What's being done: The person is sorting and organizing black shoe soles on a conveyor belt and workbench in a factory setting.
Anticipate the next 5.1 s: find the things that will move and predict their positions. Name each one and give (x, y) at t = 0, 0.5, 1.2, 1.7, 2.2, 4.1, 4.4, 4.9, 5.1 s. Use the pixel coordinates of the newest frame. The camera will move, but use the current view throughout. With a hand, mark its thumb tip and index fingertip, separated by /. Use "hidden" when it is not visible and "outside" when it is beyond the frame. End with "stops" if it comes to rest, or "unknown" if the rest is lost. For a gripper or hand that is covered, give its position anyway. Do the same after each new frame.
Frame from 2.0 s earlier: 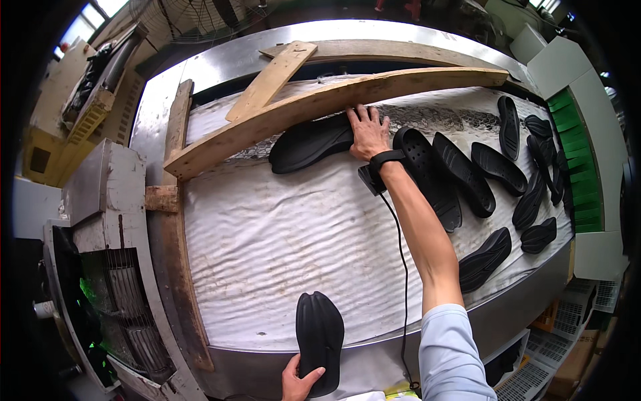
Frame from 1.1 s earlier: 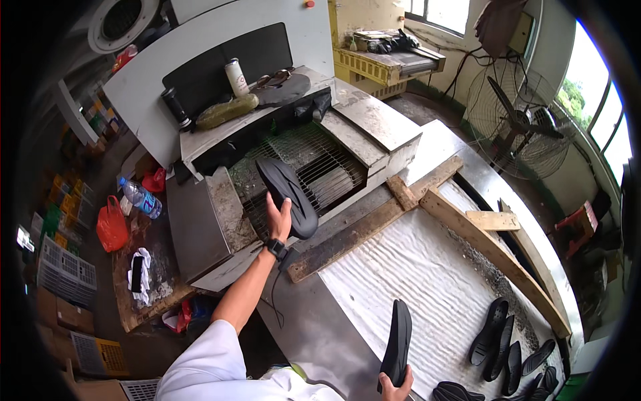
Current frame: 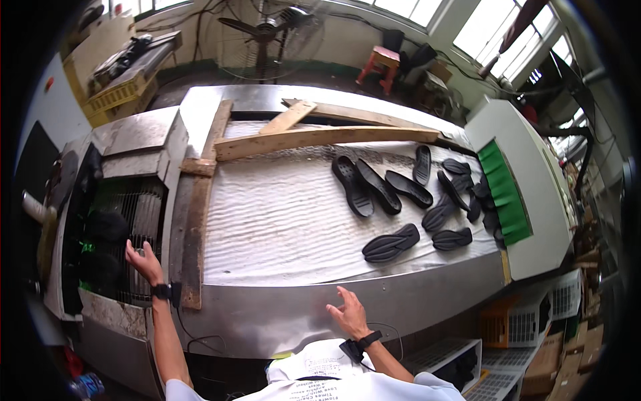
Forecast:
black shoe sole: (391, 244) (381, 247) (350, 265) (271, 270) (127, 267) (78, 255) hidden hidden hidden
black shoe sole: (379, 186) (379, 186) (369, 180) (400, 228) (296, 269) (86, 220) hidden hidden hidden
black shoe sole: (353, 185) (353, 185) (353, 185) (353, 185) (353, 185) (245, 279) (100, 266) hidden hidden
black shoe sole: (452, 239) (452, 239) (452, 239) (452, 239) (452, 239) (452, 239) (452, 239) (452, 239) (426, 249)
left hand: (143, 244)/(129, 242) (345, 306)/(343, 298) (350, 277)/(340, 272) (264, 276)/(252, 273) (155, 268)/(135, 268) (226, 274)/(232, 277) (97, 263)/(90, 275) (333, 312)/(332, 302) (378, 312)/(374, 302)
right hand: (328, 307)/(338, 288) (393, 251)/(388, 233) (371, 213)/(379, 189) (417, 245)/(414, 244) (340, 276)/(334, 275) (339, 256)/(340, 243) (317, 295)/(321, 282) (423, 274)/(429, 263) (445, 253)/(445, 237)

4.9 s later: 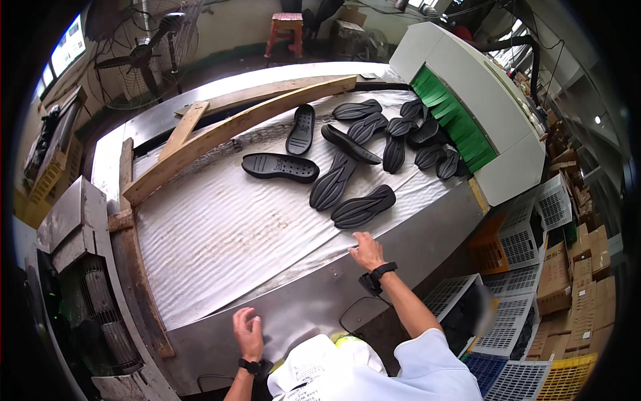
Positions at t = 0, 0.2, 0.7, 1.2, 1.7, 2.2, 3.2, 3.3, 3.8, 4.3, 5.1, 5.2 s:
black shoe sole: (280, 167) (280, 167) (280, 167) (280, 167) (280, 167) (280, 167) (280, 167) (280, 167) (280, 167) (278, 237) (228, 295) (178, 320)
black shoe sole: (363, 207) (359, 212) (320, 252) (312, 269) (244, 287) (114, 321) hidden hidden hidden hidden hidden hidden
black shoe sole: (334, 180) (334, 180) (334, 180) (329, 185) (312, 231) (208, 294) (98, 314) (91, 322) hidden hidden hidden hidden
black shoe sole: (351, 144) (351, 144) (351, 144) (351, 144) (351, 144) (351, 144) (351, 144) (351, 144) (351, 144) (351, 144) (324, 233) (343, 248)
left hand: (256, 319)/(252, 310) (306, 305)/(299, 295) (351, 246)/(345, 245) (327, 268)/(313, 266) (251, 300)/(238, 299) (107, 331)/(106, 351) (92, 318)/(91, 328) (94, 328)/(85, 339) (284, 286)/(278, 278) (285, 241)/(283, 228) (231, 306)/(231, 303) (185, 326)/(185, 322)
right hand: (349, 249)/(354, 234) (376, 214)/(370, 197) (356, 259)/(351, 227) (346, 176)/(330, 167) (334, 251)/(325, 228) (253, 317)/(245, 288) (267, 321)/(263, 299) (271, 318)/(269, 298) (287, 193)/(296, 180) (313, 255)/(307, 267) (366, 200)/(359, 202) (374, 207)/(367, 210)

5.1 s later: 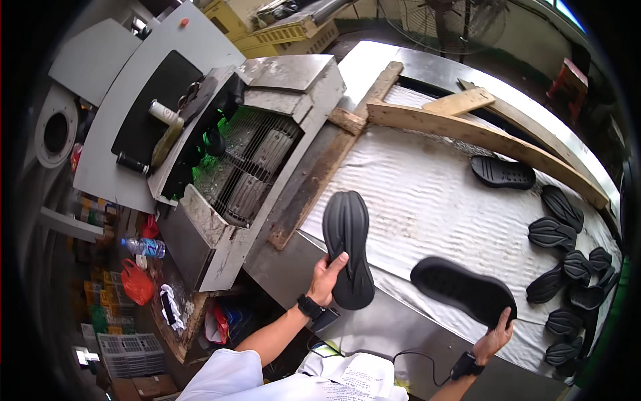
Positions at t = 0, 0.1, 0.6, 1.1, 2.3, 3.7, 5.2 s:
black shoe sole: (348, 249) (298, 220) (166, 182) (166, 182) hidden hidden hidden
black shoe sole: (503, 172) (503, 172) (503, 172) (503, 172) (503, 172) (305, 253) hidden
black shoe sole: (463, 291) (458, 317) (415, 290) (331, 208) hidden hidden hidden
black shoe sole: (547, 285) (547, 285) (547, 285) (547, 285) (547, 285) (547, 285) (500, 364)
left hand: (344, 255)/(348, 253) (300, 226)/(304, 224) (269, 204)/(257, 184) (296, 235)/(289, 217) (443, 176)/(435, 163) (313, 271)/(320, 266) (475, 371)/(493, 346)
right hand: (510, 310)/(505, 304) (507, 323)/(501, 318) (437, 276)/(432, 280) (339, 270)/(355, 259) (442, 319)/(445, 317) (377, 310)/(391, 294) (506, 368)/(510, 355)

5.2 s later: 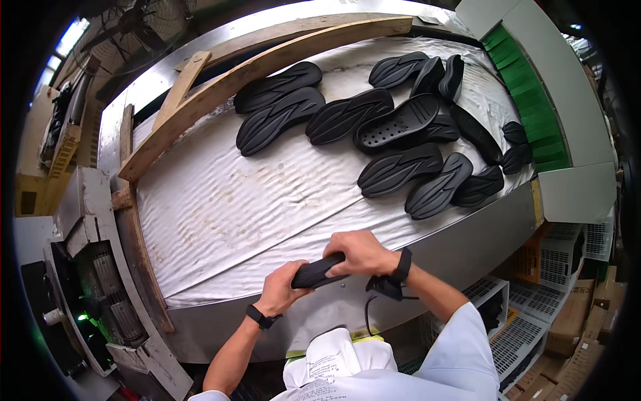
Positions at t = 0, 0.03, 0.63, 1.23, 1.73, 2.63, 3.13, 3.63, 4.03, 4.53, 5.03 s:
black shoe sole: (277, 87) (277, 87) (277, 87) (277, 87) (277, 87) (277, 87) (277, 87) (277, 87) (277, 87) (249, 108) (232, 142)
black shoe sole: (279, 120) (279, 120) (279, 120) (279, 120) (279, 120) (279, 120) (279, 120) (282, 180) (265, 230) (270, 211) (311, 229)
black shoe sole: (319, 271) (319, 265) (295, 276) (178, 312) (109, 330) hidden hidden hidden hidden hidden hidden
black shoe sole: (349, 116) (349, 116) (348, 123) (317, 178) (201, 327) (88, 293) hidden hidden hidden hidden hidden
left hand: (310, 291)/(301, 260) (311, 291)/(301, 263) (303, 300)/(287, 291) (182, 315)/(174, 310) (122, 321)/(113, 325) (136, 289)/(133, 286) (230, 173)/(210, 163) (263, 218)/(255, 203) (241, 248)/(238, 230) (226, 127)/(202, 122) (212, 170)/(205, 168)
right hand: (329, 270)/(327, 253) (329, 259)/(327, 240) (358, 121)/(348, 105) (354, 193)/(359, 167) (222, 305)/(229, 289) (267, 316)/(275, 304) (304, 292)/(309, 283) (315, 253)/(327, 226) (309, 251)/(318, 207) (304, 256)/(320, 242) (339, 276)/(355, 266)

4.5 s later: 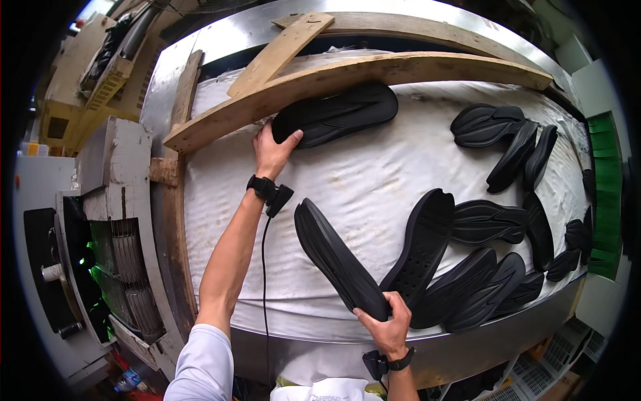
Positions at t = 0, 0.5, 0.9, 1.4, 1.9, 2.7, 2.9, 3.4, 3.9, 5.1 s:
black shoe sole: (335, 115) (320, 178) (138, 330) (130, 298) (88, 341) (88, 341) (88, 341) hidden hidden hidden
black shoe sole: (340, 261) (381, 297) (313, 365) (217, 390) (154, 388) (86, 318) (86, 318) hidden hidden hidden
black shoe sole: (421, 249) (421, 249) (421, 249) (421, 249) (421, 249) (421, 249) (421, 249) (373, 260) (272, 354) (109, 301)
black shoe sole: (454, 288) (454, 288) (454, 288) (454, 288) (454, 288) (454, 288) (454, 288) (454, 288) (454, 288) outside
left hand: (304, 133)/(273, 116) (285, 202)/(274, 193) (107, 303)/(106, 295) (108, 290)/(107, 293) (209, 400)/(207, 366) (137, 296)/(135, 289) (217, 366)/(217, 357) (312, 348)/(313, 334) (290, 358)/(296, 342) outside
right hand: (359, 310)/(380, 300) (386, 336)/(404, 329) (366, 363)/(382, 359) (295, 386)/(311, 381) (236, 393)/(239, 385) (297, 385)/(304, 376) (333, 365)/(348, 352) (361, 286)/(388, 280) (289, 390)/(296, 369) outside

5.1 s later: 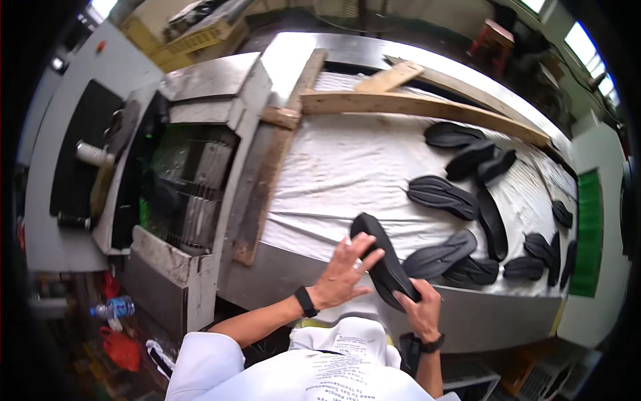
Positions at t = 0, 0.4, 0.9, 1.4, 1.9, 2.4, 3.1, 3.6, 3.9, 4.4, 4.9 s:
black shoe sole: (386, 263) (341, 290) (170, 190) (205, 194) hidden hidden hidden hidden hidden hidden hidden
black shoe sole: (439, 255) (439, 255) (428, 250) (408, 258) (393, 283) (226, 228) (169, 221) hidden hidden hidden hidden
black shoe sole: (471, 271) (471, 271) (471, 271) (471, 271) (459, 271) (454, 269) (332, 289) (184, 169) (192, 174) hidden hidden
black shoe sole: (492, 223) (492, 223) (492, 223) (492, 223) (492, 223) (492, 223) (492, 223) (492, 223) (492, 223) (488, 250) (406, 282)
left hand: (369, 290)/(383, 251) (329, 298)/(330, 272) (166, 187)/(160, 195) (379, 286)/(387, 256) (375, 302)/(366, 280) (219, 230)/(216, 226) (347, 287)/(341, 270) (181, 172)/(175, 185) (285, 248)/(278, 232) (440, 297)/(433, 280) (396, 295)/(386, 281)
right hand: (397, 295)/(406, 282) (372, 300)/(373, 282) (402, 273)/(413, 266) (411, 287)/(419, 281) (471, 273)/(472, 256) (448, 294)/(467, 266) (352, 314)/(373, 273) (392, 311)/(405, 291) (465, 271)/(485, 255) (475, 277)/(472, 268) (439, 221)/(455, 188)

